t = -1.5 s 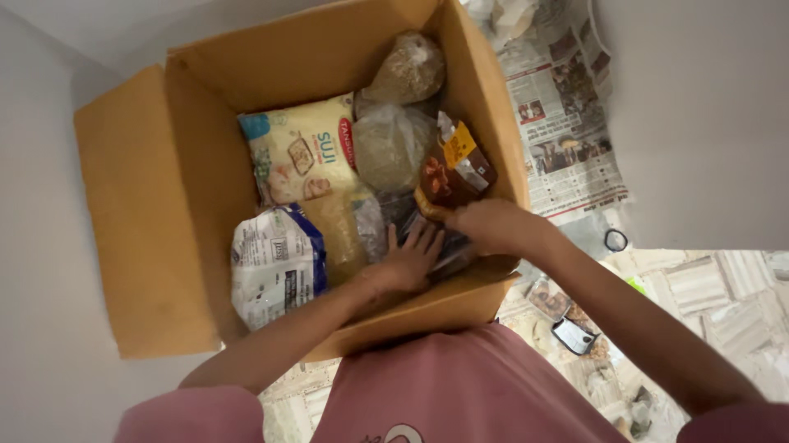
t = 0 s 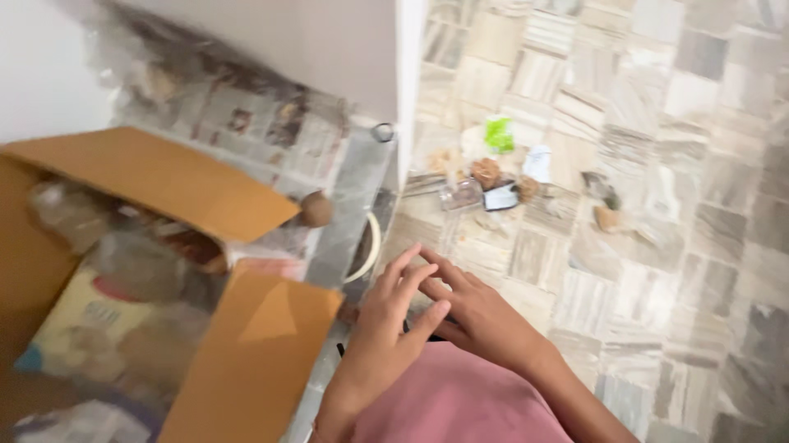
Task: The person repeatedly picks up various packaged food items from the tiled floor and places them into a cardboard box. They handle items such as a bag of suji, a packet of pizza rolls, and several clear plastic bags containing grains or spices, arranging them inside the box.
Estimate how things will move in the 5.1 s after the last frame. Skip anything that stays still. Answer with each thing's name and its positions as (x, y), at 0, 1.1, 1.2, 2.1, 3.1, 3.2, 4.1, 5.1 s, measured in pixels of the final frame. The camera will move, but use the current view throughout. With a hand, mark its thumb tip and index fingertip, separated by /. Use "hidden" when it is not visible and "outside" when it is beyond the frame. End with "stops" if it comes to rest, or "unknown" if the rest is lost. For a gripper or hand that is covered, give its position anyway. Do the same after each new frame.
clear bag of dark spice: (600, 188) (600, 188) (600, 188) (600, 188) (600, 188) (600, 188) (603, 174) outside
left hand: (446, 302)/(435, 265) (657, 188)/(654, 183) (671, 159)/(669, 157) outside (628, 181)/(620, 179) (614, 183)/(607, 181) (602, 166)/(598, 163) (711, 133)/(694, 98)
right hand: (426, 322)/(411, 269) (603, 215)/(615, 186) (609, 194)/(622, 170) (788, 125)/(782, 112) (623, 180)/(627, 179) (618, 183)/(619, 183) (605, 177)/(602, 187) outside

